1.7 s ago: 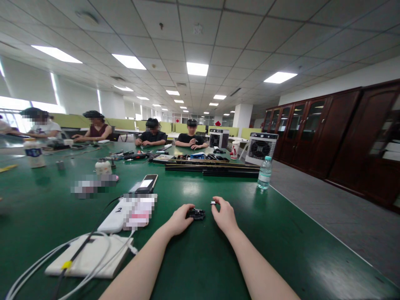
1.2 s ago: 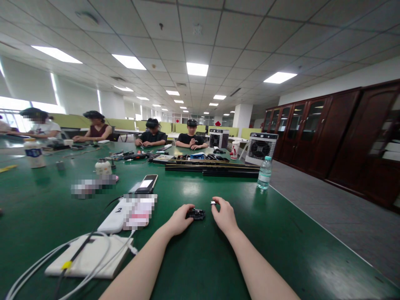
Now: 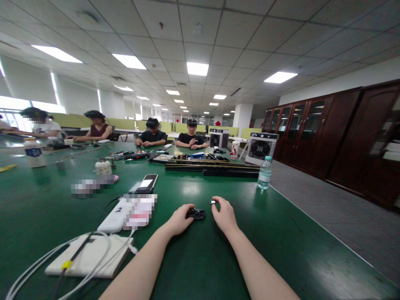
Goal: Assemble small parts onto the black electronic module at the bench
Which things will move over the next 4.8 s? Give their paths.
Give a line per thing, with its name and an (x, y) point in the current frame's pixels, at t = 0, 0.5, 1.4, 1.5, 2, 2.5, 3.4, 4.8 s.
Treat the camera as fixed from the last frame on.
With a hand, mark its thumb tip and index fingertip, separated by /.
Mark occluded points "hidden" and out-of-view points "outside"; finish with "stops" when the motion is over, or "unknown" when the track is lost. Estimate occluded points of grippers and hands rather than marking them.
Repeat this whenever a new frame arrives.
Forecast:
small silver and black part: (213, 203) (213, 203) (211, 205) (211, 206) (205, 212) (199, 215) hidden hidden
right hand: (215, 205)/(211, 199) (215, 205)/(211, 200) (213, 208)/(210, 204) (213, 209)/(210, 204) (207, 214)/(204, 211) (198, 216)/(196, 213) (205, 219)/(200, 208) (210, 215)/(201, 208)

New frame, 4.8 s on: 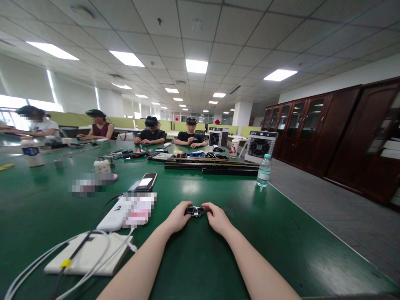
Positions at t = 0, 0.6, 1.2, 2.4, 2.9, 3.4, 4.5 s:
small silver and black part: hidden hidden hidden (205, 208) (212, 202) (214, 200) (212, 202)
right hand: (210, 213)/(201, 206) (209, 213)/(201, 207) (199, 218)/(197, 211) (206, 211)/(203, 205) (212, 205)/(209, 200) (215, 202)/(212, 197) (211, 205)/(210, 200)

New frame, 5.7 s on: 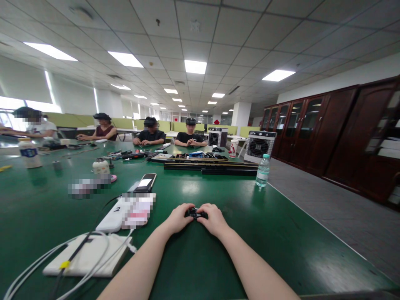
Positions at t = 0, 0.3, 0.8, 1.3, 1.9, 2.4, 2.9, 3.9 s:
black electronic module: (194, 213) (193, 213) (195, 213) (196, 212) (196, 212) (194, 203) (192, 210) (192, 207)
left hand: (191, 218)/(195, 207) (191, 218)/(195, 207) (191, 218)/(195, 207) (191, 219)/(194, 205) (192, 219)/(194, 208) (190, 197)/(192, 195) (190, 199)/(195, 202) (189, 199)/(195, 199)
right hand: (199, 220)/(196, 213) (199, 219)/(196, 214) (200, 220)/(196, 213) (203, 218)/(198, 209) (202, 216)/(198, 208) (203, 210)/(198, 203) (199, 216)/(195, 207) (198, 212)/(195, 208)

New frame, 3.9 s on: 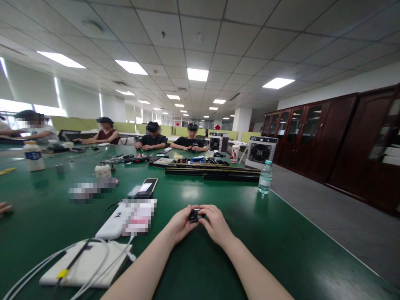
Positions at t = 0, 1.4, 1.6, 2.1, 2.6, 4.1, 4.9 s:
small silver and black part: hidden (223, 199) (222, 200) (211, 209) (201, 212) hidden hidden
right hand: (201, 220)/(197, 216) (223, 202)/(221, 196) (222, 202)/(220, 196) (212, 210)/(210, 205) (202, 215)/(199, 210) (202, 222)/(198, 211) (201, 221)/(198, 215)

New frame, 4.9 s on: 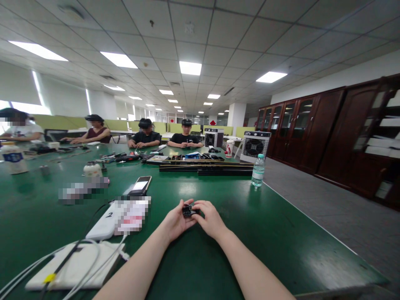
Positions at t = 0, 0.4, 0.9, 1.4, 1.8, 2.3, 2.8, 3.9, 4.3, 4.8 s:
small silver and black part: hidden hidden hidden hidden (200, 205) (208, 198) (213, 195) (200, 206) (195, 209) hidden
right hand: (194, 215)/(191, 210) (194, 216)/(191, 210) (195, 214)/(192, 209) (196, 212)/(193, 207) (200, 208)/(197, 202) (208, 201)/(205, 194) (214, 198)/(211, 191) (200, 209)/(198, 203) (195, 213)/(191, 207) (194, 220)/(189, 213)

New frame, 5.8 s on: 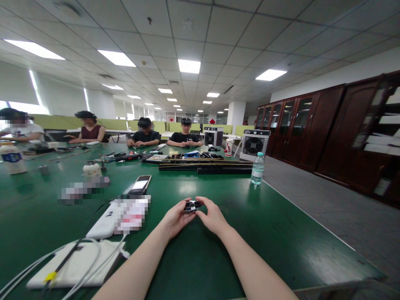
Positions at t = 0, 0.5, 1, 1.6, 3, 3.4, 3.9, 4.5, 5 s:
small silver and black part: hidden hidden hidden hidden (207, 197) (209, 195) (208, 196) (197, 205) (193, 211)
right hand: (198, 212)/(195, 198) (200, 211)/(195, 198) (197, 213)/(193, 205) (197, 212)/(192, 207) (208, 200)/(204, 193) (209, 198)/(207, 192) (208, 199)/(206, 192) (197, 208)/(195, 203) (194, 215)/(191, 209)

